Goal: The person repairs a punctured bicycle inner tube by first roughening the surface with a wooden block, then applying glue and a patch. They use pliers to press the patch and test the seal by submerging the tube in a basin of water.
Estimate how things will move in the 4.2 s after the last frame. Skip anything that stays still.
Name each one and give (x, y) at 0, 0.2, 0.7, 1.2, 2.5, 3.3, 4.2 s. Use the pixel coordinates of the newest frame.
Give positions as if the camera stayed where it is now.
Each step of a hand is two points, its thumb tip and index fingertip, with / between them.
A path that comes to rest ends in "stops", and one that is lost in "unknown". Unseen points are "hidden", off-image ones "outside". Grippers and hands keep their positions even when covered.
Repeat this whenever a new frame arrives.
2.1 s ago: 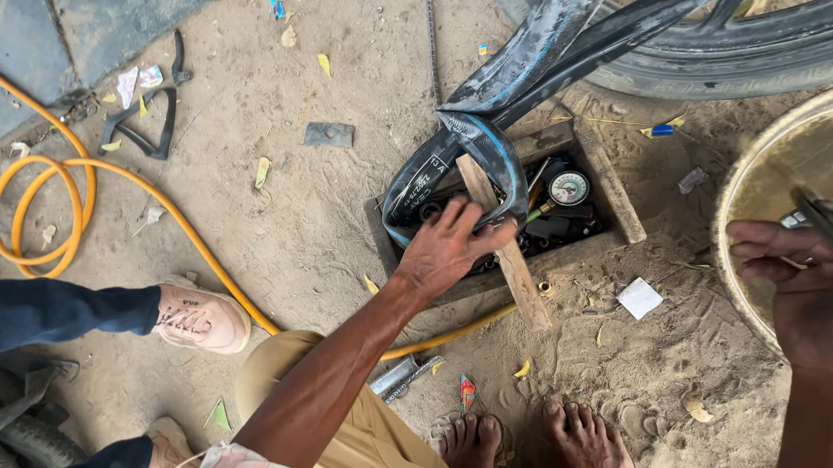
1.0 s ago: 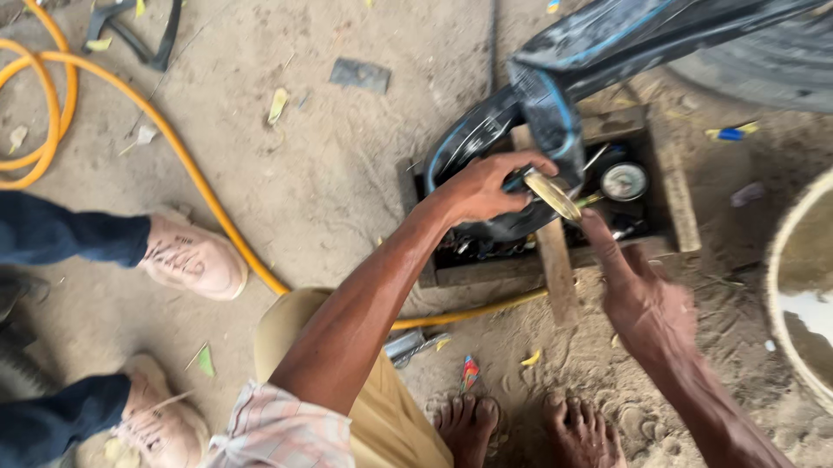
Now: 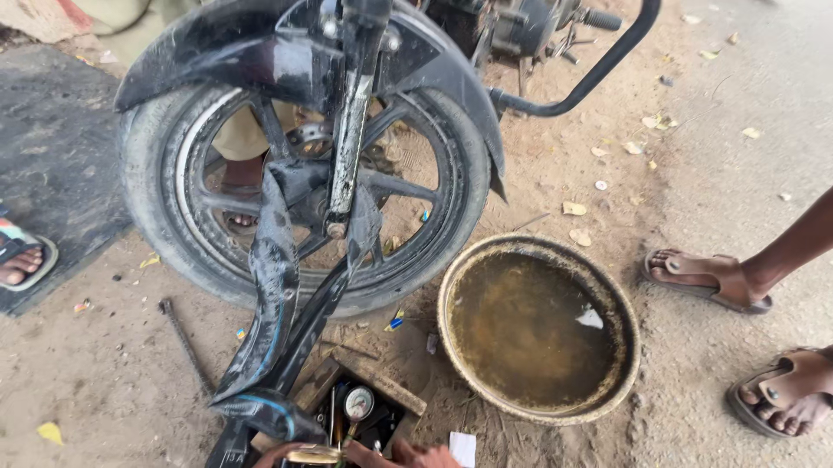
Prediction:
large brass-handled scissors: (332, 456) (337, 450) (345, 449) outside outside (338, 443) (342, 443)
left hand: (318, 461)/(321, 424) outside/(308, 438) outside/(294, 451) outside/(298, 456) outside/(298, 441) outside/(295, 453) outside/(299, 455)
right hand: outside/(345, 451) outside/(354, 442) outside/(380, 452) outside/(356, 467) outside/(371, 448) (393, 460)/(359, 439) (396, 460)/(364, 439)

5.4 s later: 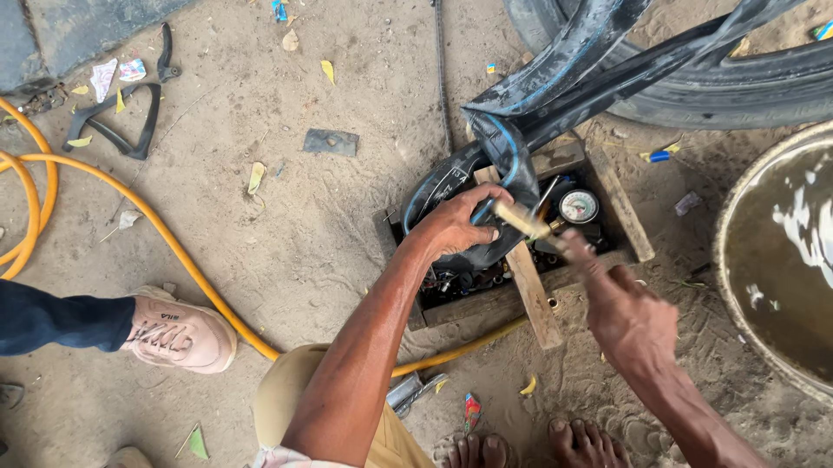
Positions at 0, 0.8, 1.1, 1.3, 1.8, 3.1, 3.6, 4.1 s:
black inner tube with blue stripe: (502, 149) (505, 149) (501, 145) (500, 145) (499, 144) (455, 108) (452, 118) (405, 121)
large brass-handled scissors: (541, 233) (533, 243) (538, 242) (544, 239) (552, 211) (346, 274) stops
wooden toolbox with tools: (518, 237) (518, 237) (518, 237) (518, 237) (518, 237) (507, 225) (491, 236) hidden
left hand: (500, 239)/(509, 203) (500, 241)/(511, 207) (490, 242)/(502, 205) (498, 231)/(504, 205) (502, 229)/(509, 193) (435, 115)/(436, 82) (432, 149)/(448, 65) (389, 155)/(397, 84)
right hand: (596, 280)/(574, 247) (590, 280)/(571, 242) (587, 279)/(573, 238) (590, 276)/(576, 238) (593, 260)/(587, 220) (575, 208)/(583, 190) (564, 219)/(596, 227) (447, 274)/(443, 254)

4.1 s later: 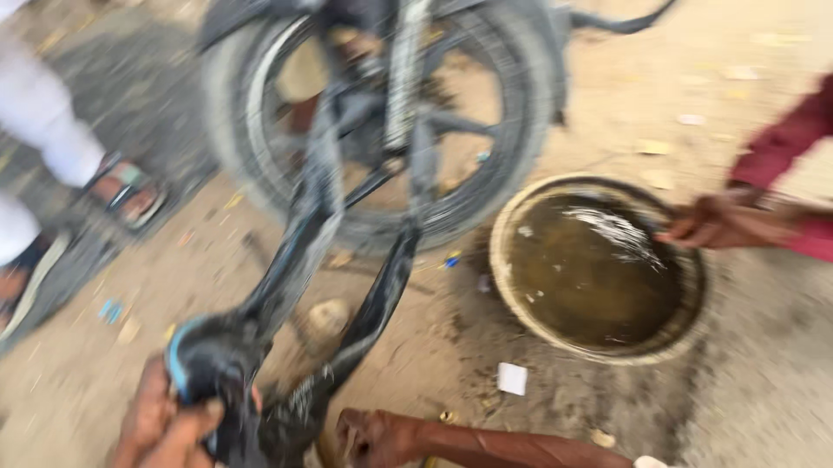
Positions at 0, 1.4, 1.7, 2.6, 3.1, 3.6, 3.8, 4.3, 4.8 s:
black inner tube with blue stripe: (228, 371) (395, 309) (390, 311) (399, 314) (398, 313) (397, 311) (399, 315) stops
left hand: (224, 405)/(211, 347) (402, 355)/(408, 331) (399, 349)/(406, 337) (420, 362)/(422, 355) (400, 342)/(407, 337) (410, 359)/(415, 354) (420, 368)/(421, 355) (412, 366)/(416, 358) (405, 362)/(413, 360)
right hand: outside/(325, 451) (388, 251)/(396, 236) (389, 260)/(385, 227) (382, 259)/(383, 228) (386, 264)/(379, 235) (382, 260)/(382, 227) (383, 262)/(381, 229) (386, 252)/(383, 220) (388, 254)/(378, 232)

